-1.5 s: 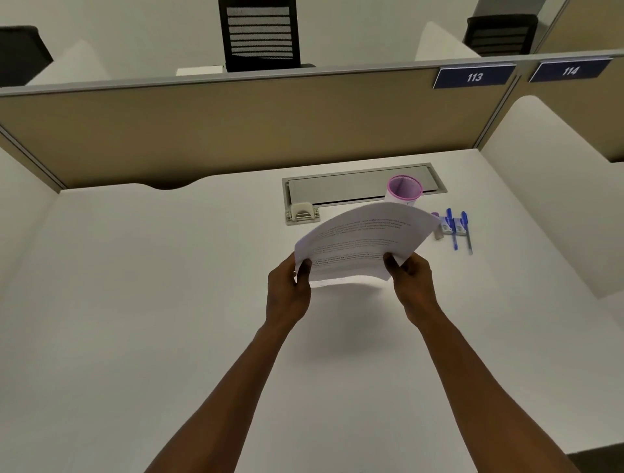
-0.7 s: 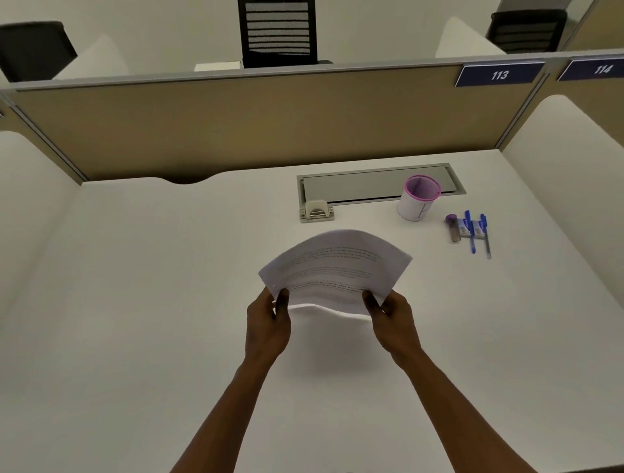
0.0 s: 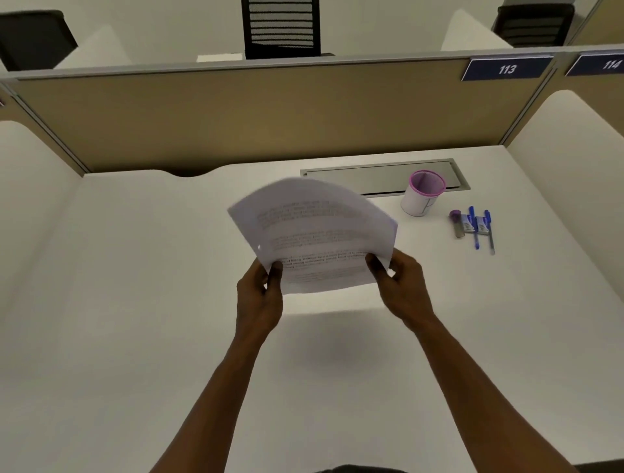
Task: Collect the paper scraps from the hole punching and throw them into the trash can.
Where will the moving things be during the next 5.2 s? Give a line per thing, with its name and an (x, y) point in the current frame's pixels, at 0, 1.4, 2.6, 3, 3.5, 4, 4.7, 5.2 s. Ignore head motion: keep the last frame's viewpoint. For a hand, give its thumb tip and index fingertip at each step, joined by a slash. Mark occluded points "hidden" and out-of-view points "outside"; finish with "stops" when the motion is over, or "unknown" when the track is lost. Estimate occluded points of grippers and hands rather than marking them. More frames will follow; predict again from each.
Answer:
stack of printed paper sheets: (317, 237) (240, 240) (250, 225) stops
left hand: (278, 261)/(288, 255) (192, 248)/(202, 246) (217, 226)/(205, 220) (219, 230)/(206, 225) (218, 229)/(203, 224) (219, 232)/(201, 224) (288, 278)/(283, 257) (329, 293)/(320, 269)
right hand: (368, 253)/(360, 246) (281, 241)/(276, 245) (291, 231)/(284, 231) (290, 230)/(283, 231) (292, 231)/(286, 233) (290, 225)/(287, 227) (377, 253)/(369, 246) (388, 281)/(383, 277)

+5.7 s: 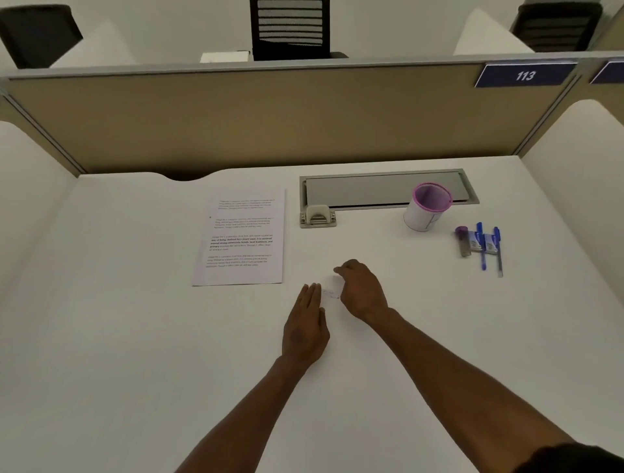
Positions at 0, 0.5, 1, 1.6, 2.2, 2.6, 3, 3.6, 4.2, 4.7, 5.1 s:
pinch of small paper scraps: (331, 293) (338, 295) (338, 298) (337, 305) hidden hidden hidden (364, 289) hidden hidden hidden
left hand: (319, 308)/(313, 284) (323, 302)/(316, 277) (310, 307)/(308, 285) (322, 316)/(315, 289) (323, 328)/(306, 297) (320, 336)/(307, 312) stops
right hand: (344, 288)/(337, 269) (365, 293)/(355, 277) (354, 297)/(345, 278) (357, 313)/(346, 296) (353, 311)/(339, 301) (334, 318)/(330, 298) (352, 318)/(346, 321) (367, 292)/(365, 288) (427, 199)/(426, 191) (427, 200)/(423, 192) (443, 186)/(438, 184)

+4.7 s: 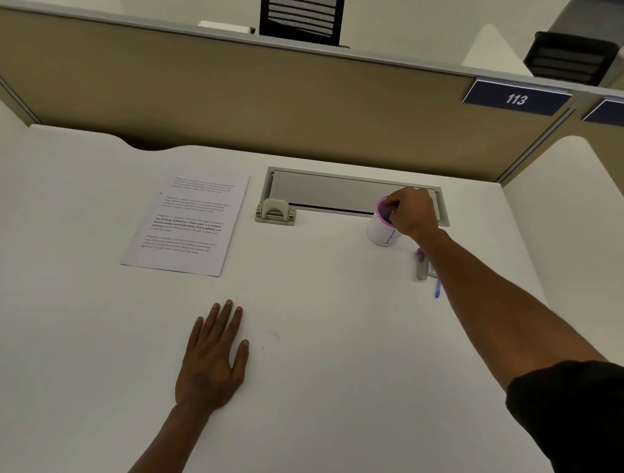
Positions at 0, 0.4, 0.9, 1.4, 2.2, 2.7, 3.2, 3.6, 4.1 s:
left hand: (241, 343)/(236, 308) (242, 343)/(235, 308) (242, 342)/(235, 307) (233, 340)/(219, 308) stops
right hand: (389, 213)/(387, 205) (407, 201)/(402, 198) (352, 242)/(341, 236) (270, 336)/(258, 322) (290, 337)/(279, 318) (248, 358)/(263, 334) (290, 324)/(289, 317) (277, 337)/(268, 323) (284, 336)/(274, 340)

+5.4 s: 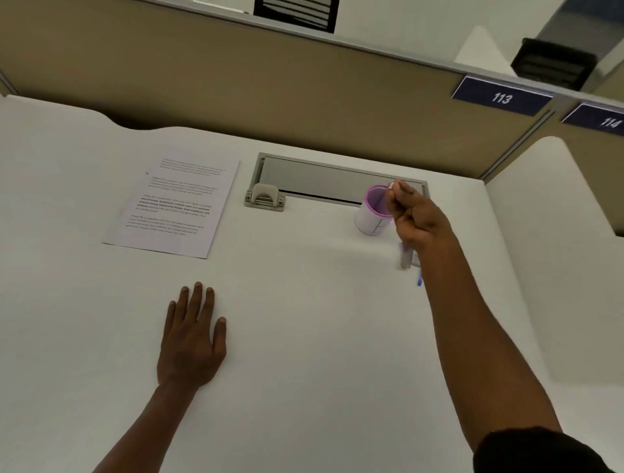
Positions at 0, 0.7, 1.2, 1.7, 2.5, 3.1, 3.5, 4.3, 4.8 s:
left hand: (218, 321)/(206, 291) (219, 320)/(207, 290) (218, 320)/(206, 290) (219, 321)/(206, 290) (218, 319)/(206, 289) (218, 320)/(205, 289) (220, 319)/(205, 291) (277, 319)/(261, 285) (277, 320)/(261, 286)
right hand: (393, 189)/(394, 185) (382, 193)/(384, 191) (353, 215)/(352, 218) (237, 356)/(248, 314) (251, 303)/(270, 272) (279, 349)/(275, 356) (255, 344)/(250, 338) (377, 200)/(377, 197) (378, 201)/(379, 194)

